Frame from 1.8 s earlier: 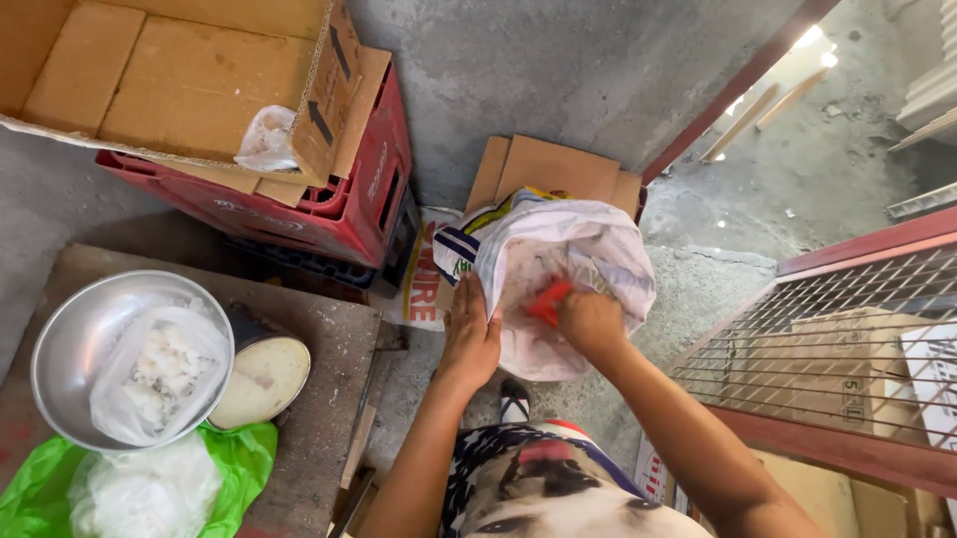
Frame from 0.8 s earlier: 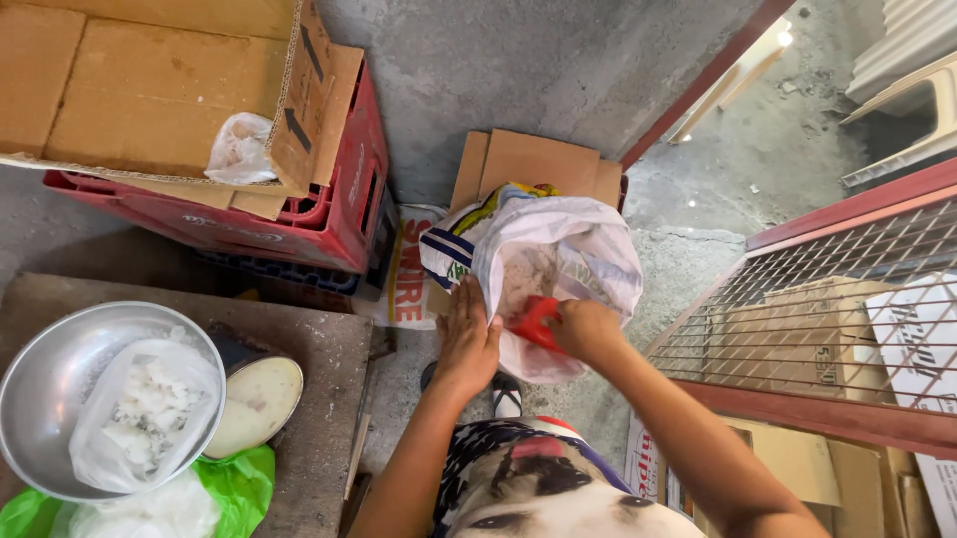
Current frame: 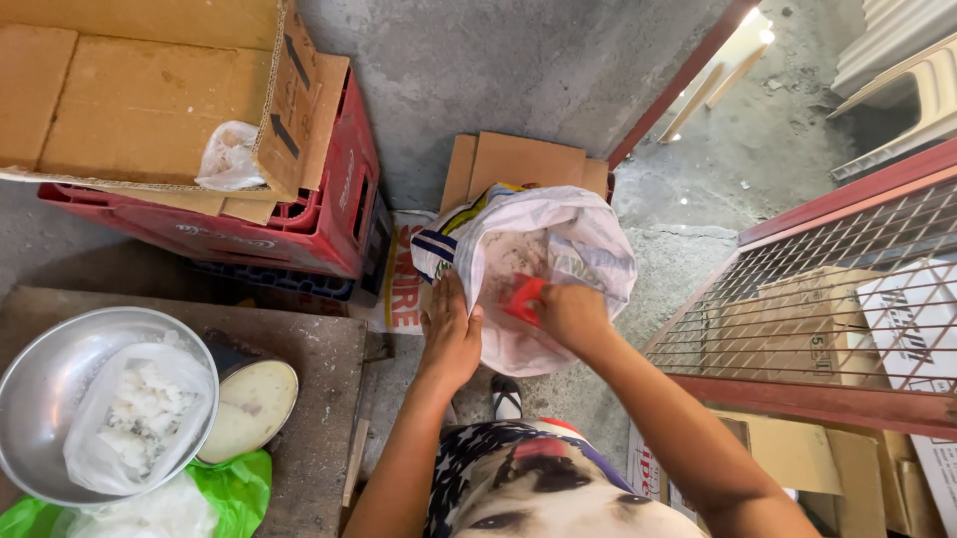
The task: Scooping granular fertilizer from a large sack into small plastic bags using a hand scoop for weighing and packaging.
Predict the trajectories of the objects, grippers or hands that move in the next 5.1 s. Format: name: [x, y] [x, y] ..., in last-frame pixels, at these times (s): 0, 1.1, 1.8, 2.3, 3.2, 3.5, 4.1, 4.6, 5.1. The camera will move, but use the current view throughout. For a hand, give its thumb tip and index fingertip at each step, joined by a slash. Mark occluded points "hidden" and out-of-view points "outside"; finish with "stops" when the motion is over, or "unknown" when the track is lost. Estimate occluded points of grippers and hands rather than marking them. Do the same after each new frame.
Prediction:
red plastic hand scoop: [525, 299] [539, 313] [520, 297] [533, 300] [598, 327] [483, 366] [103, 455] [199, 446] [562, 334]
small clear plastic bag of white granules: [141, 415] [141, 415] [141, 415] [141, 415] [141, 415] [141, 415] [106, 417] [122, 418] [122, 418]
left hand: [478, 308]/[451, 273] [481, 311]/[452, 273] [484, 312]/[454, 273] [490, 316]/[458, 276] [460, 402]/[422, 368] [333, 469]/[277, 441] [154, 448]/[94, 434] [123, 513]/[13, 513] [410, 410]/[347, 376]
right hand: [531, 307]/[550, 308] [543, 311]/[561, 312] [532, 301]/[549, 302] [538, 306]/[555, 308] [640, 336]/[640, 322] [529, 374]/[535, 350] [132, 467]/[160, 430] [220, 453]/[268, 420] [604, 348]/[612, 343]

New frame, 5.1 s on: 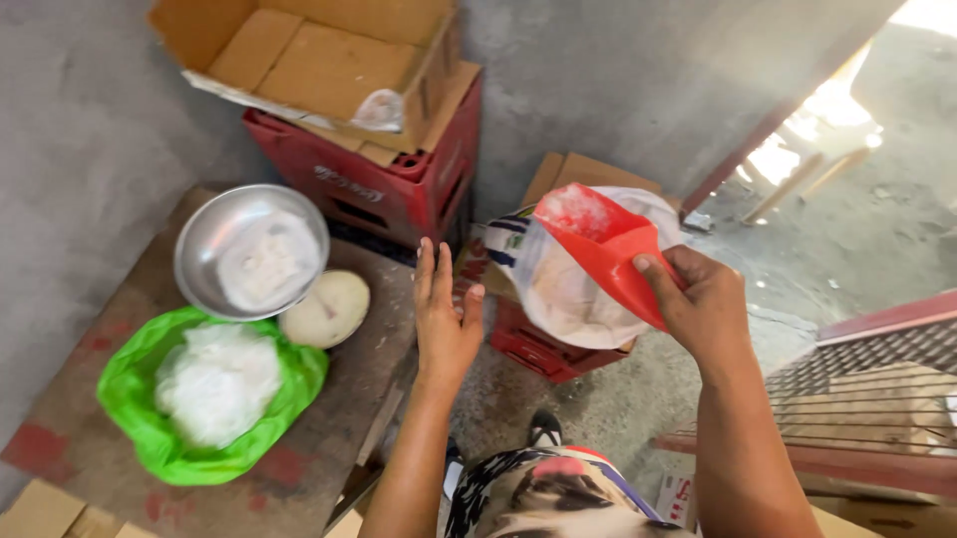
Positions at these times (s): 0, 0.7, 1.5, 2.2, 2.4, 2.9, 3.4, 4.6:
red plastic hand scoop: [610, 250] [606, 279] [573, 271] [599, 278] [590, 286] [591, 278] [635, 291] [252, 235]
left hand: [479, 285]/[442, 243] [543, 272]/[524, 246] [542, 270]/[527, 241] [542, 267]/[528, 238] [545, 270]/[530, 239] [547, 274]/[530, 243] [547, 287]/[526, 255] [255, 281]/[230, 260]
right hand: [642, 260]/[650, 268] [621, 274]/[631, 279] [582, 272]/[597, 280] [606, 282]/[621, 289] [597, 289]/[612, 297] [601, 281]/[615, 285] [672, 302]/[676, 302] [267, 246]/[286, 226]

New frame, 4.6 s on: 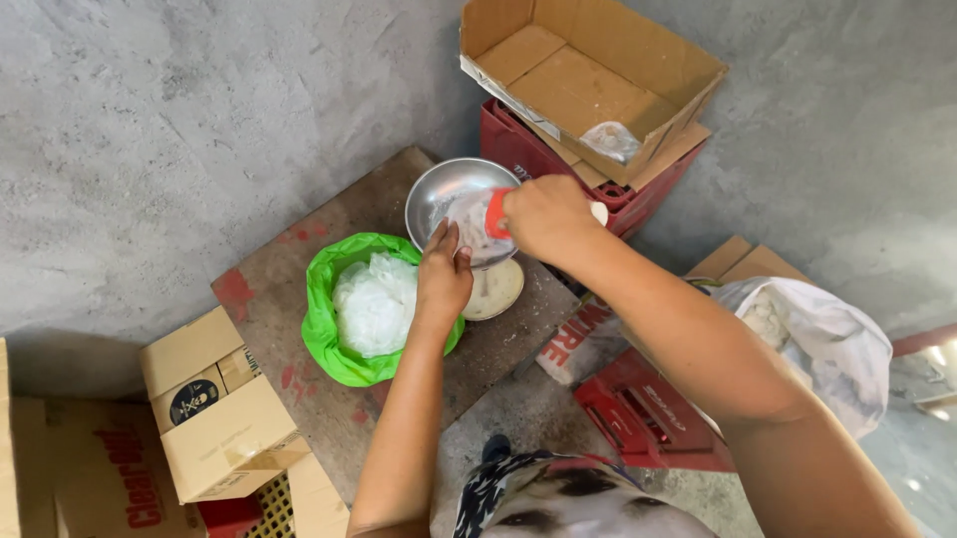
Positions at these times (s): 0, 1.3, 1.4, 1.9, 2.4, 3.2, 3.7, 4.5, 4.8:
red plastic hand scoop: [496, 214] [758, 387] [728, 356] [781, 389] [733, 395] [745, 400] [755, 378] [775, 400] [747, 393]
left hand: [465, 248]/[454, 223] [717, 361]/[698, 323] [718, 361]/[699, 328] [714, 361]/[699, 326] [710, 364]/[697, 330] [716, 373]/[707, 335] [714, 364]/[701, 330] [713, 370]/[705, 330] [711, 373]/[703, 332]
right hand: [503, 228]/[524, 219] [780, 389]/[783, 394] [731, 364]/[736, 374] [784, 402]/[799, 409] [762, 394]/[757, 406] [755, 413]/[765, 422] [763, 396]/[776, 405] [783, 412]/[796, 422] [761, 399]/[775, 407]

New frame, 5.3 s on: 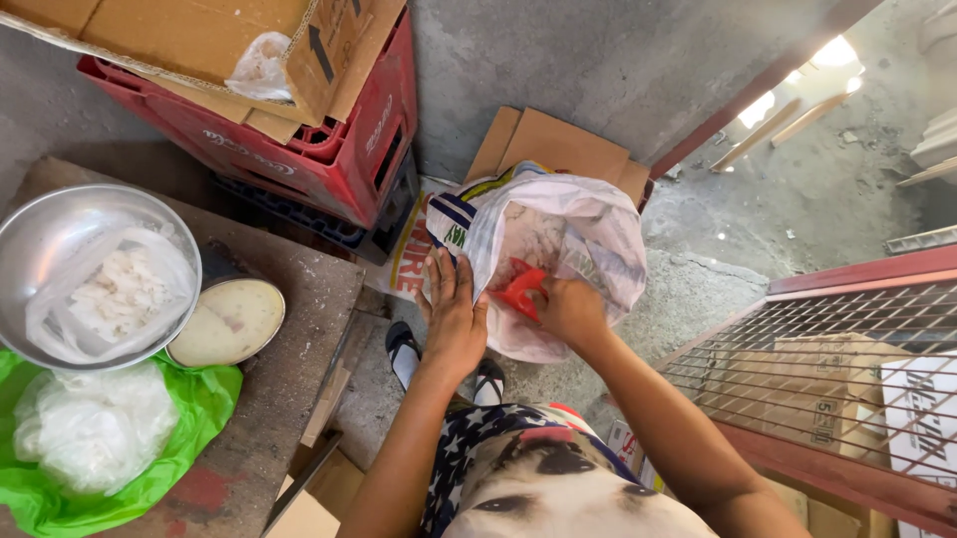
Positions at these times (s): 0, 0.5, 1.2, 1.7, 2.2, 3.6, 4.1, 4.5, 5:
red plastic hand scoop: [519, 290] [549, 294] [278, 293] [52, 266] [286, 245] [531, 288] [535, 276] [545, 291] [533, 291]
small clear plastic bag of white granules: [112, 291] [112, 291] [112, 291] [97, 278] [102, 290] stops
left hand: [484, 298]/[459, 257] [463, 311]/[431, 267] [107, 364]/[27, 345] [80, 326]/[37, 302] [164, 313]/[97, 270] [481, 298]/[449, 259] [475, 292]/[445, 251] [476, 289]/[445, 248] [482, 301]/[454, 252]
right hand: [531, 297]/[547, 298] [578, 297]/[599, 298] [320, 286]/[347, 265] [95, 286]/[124, 267] [335, 248]/[365, 246] [542, 290]/[559, 293] [542, 284]/[560, 286] [552, 292]/[569, 294] [547, 294]/[560, 292]

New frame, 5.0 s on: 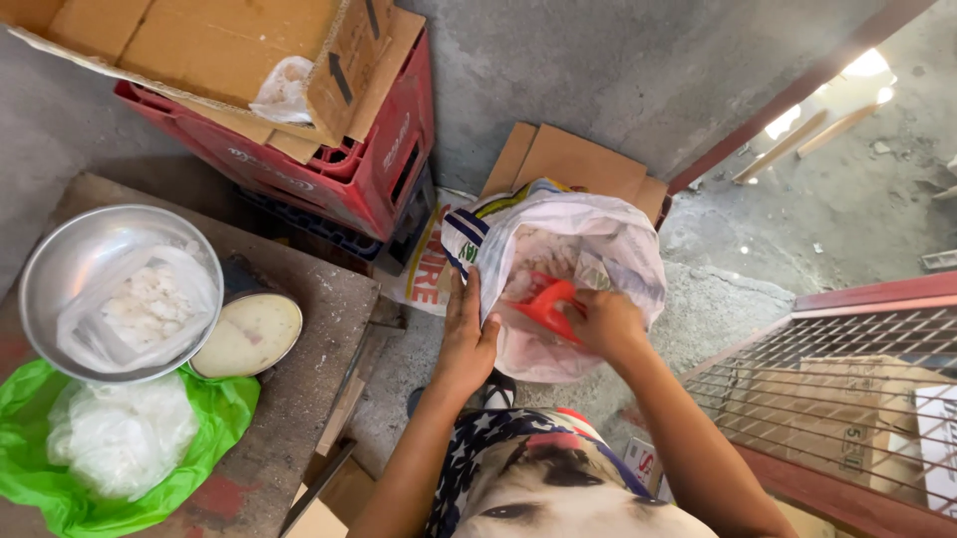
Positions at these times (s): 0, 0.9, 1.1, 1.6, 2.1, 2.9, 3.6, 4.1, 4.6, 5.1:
red plastic hand scoop: [547, 306] [189, 321] [97, 332] [260, 320] [603, 332] hidden hidden hidden hidden hidden
small clear plastic bag of white granules: [141, 308] [141, 308] [113, 310] [137, 322] [137, 322] [137, 322] [45, 318] [114, 279] [118, 275] [191, 294]
left hand: [497, 316]/[469, 268] [127, 384]/[36, 367] [125, 362]/[62, 339] [237, 422]/[166, 393] [518, 396]/[480, 361] [171, 430]/[121, 399] outside outside [137, 280]/[129, 263] [175, 281]/[186, 268]
right hand: [561, 310]/[574, 307] [212, 318]/[253, 288] [121, 342]/[148, 314] [295, 318]/[330, 303] [632, 339]/[655, 329] [279, 345]/[244, 323] outside [118, 285]/[50, 235] outside [155, 226]/[154, 228]

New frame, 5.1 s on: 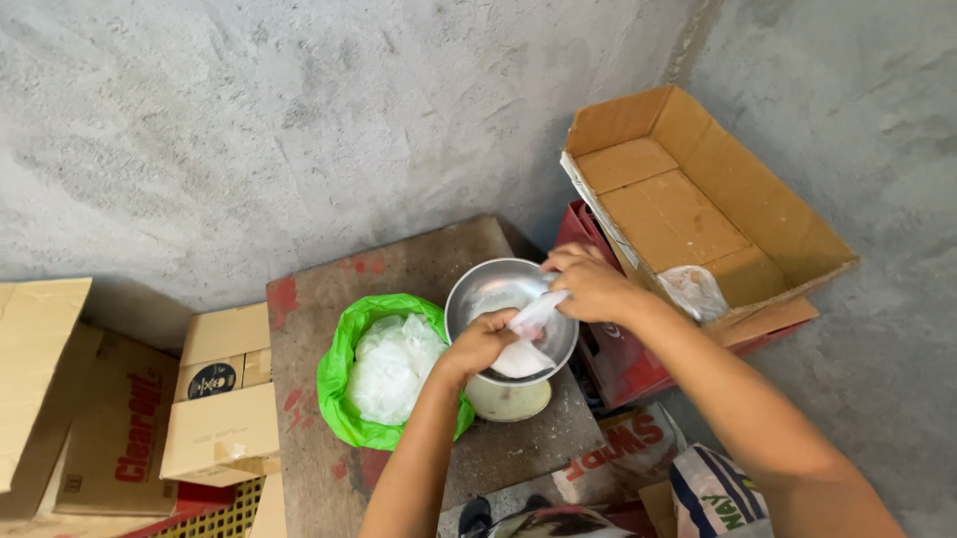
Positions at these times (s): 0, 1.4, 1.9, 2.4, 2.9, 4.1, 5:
left hand: [529, 337]/[537, 334] [536, 331]/[531, 332] [532, 304]/[531, 302] [537, 317]/[539, 311] [518, 298]/[523, 291] [512, 296]/[512, 299] [503, 352]/[497, 315]
right hand: [563, 306]/[557, 304] [581, 340]/[589, 327] [581, 359]/[572, 365] [587, 294]/[576, 294] [527, 324]/[530, 307] [525, 306]/[525, 299] [544, 363]/[527, 322]

